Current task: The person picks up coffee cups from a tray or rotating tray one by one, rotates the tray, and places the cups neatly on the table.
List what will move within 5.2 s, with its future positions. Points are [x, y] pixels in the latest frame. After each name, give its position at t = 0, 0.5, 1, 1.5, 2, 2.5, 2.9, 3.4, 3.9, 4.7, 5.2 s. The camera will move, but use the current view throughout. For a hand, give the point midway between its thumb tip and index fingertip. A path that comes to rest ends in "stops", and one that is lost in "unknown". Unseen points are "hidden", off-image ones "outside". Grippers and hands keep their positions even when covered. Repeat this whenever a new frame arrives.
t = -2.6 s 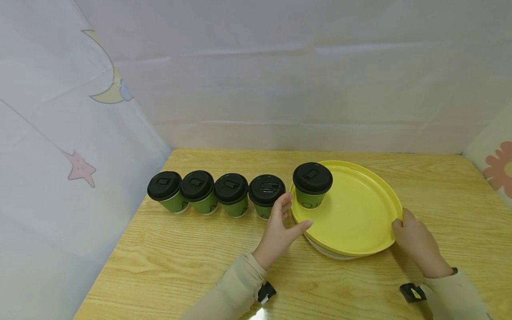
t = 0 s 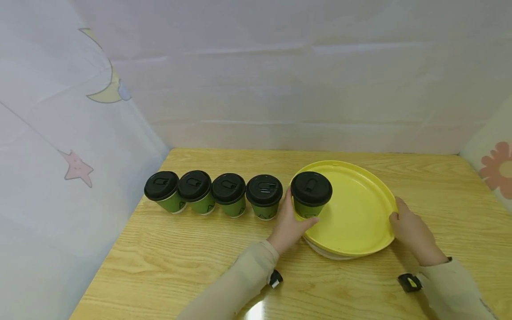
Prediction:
green paper coffee cup with black lid: [311, 194] [312, 194] [314, 195] [320, 199] [311, 201] [300, 205] [292, 209] [276, 213] [264, 218] [251, 218] [242, 218]

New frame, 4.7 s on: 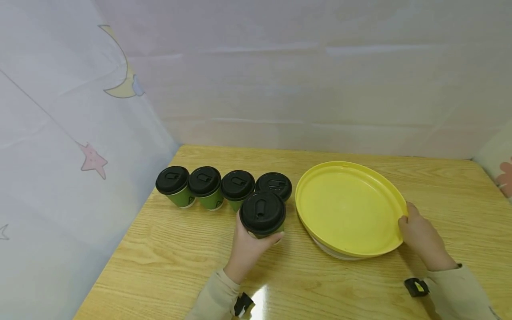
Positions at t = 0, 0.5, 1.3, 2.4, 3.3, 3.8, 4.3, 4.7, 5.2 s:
green paper coffee cup with black lid: [263, 214] [254, 214] [236, 213] [219, 213] [207, 213] [201, 214] [193, 213] [184, 214] [173, 215]
left hand: [272, 217] [264, 215] [245, 212] [226, 213] [214, 213] [207, 213] [200, 212] [190, 213] [179, 215]

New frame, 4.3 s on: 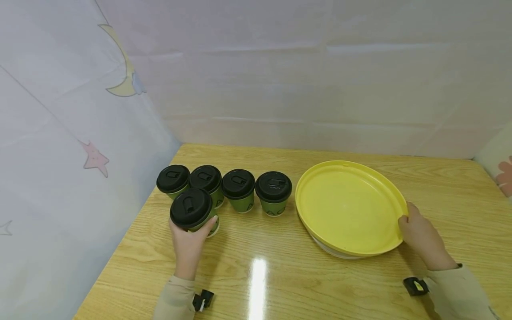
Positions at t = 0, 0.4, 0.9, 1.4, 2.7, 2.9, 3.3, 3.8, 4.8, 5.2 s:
green paper coffee cup with black lid: [194, 212] [184, 212] [174, 214] [166, 214] [155, 215] stops
left hand: [200, 211] [190, 211] [179, 213] [172, 213] [158, 214] [158, 214] [157, 214] [156, 214] [162, 217] [162, 217]

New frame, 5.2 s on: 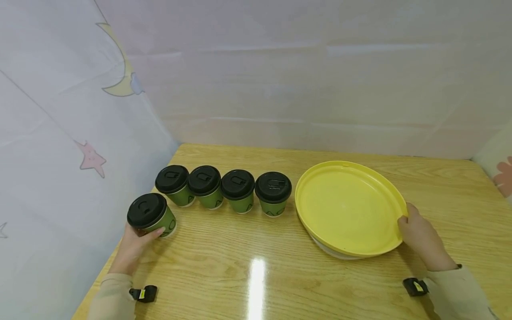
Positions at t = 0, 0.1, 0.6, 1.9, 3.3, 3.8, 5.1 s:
green paper coffee cup with black lid: [150, 214] [150, 214] [147, 214] [141, 203] [140, 198] [141, 196] [142, 188]
left hand: [160, 218] [161, 217] [157, 212] [145, 203] [142, 199] [143, 197] [144, 188]

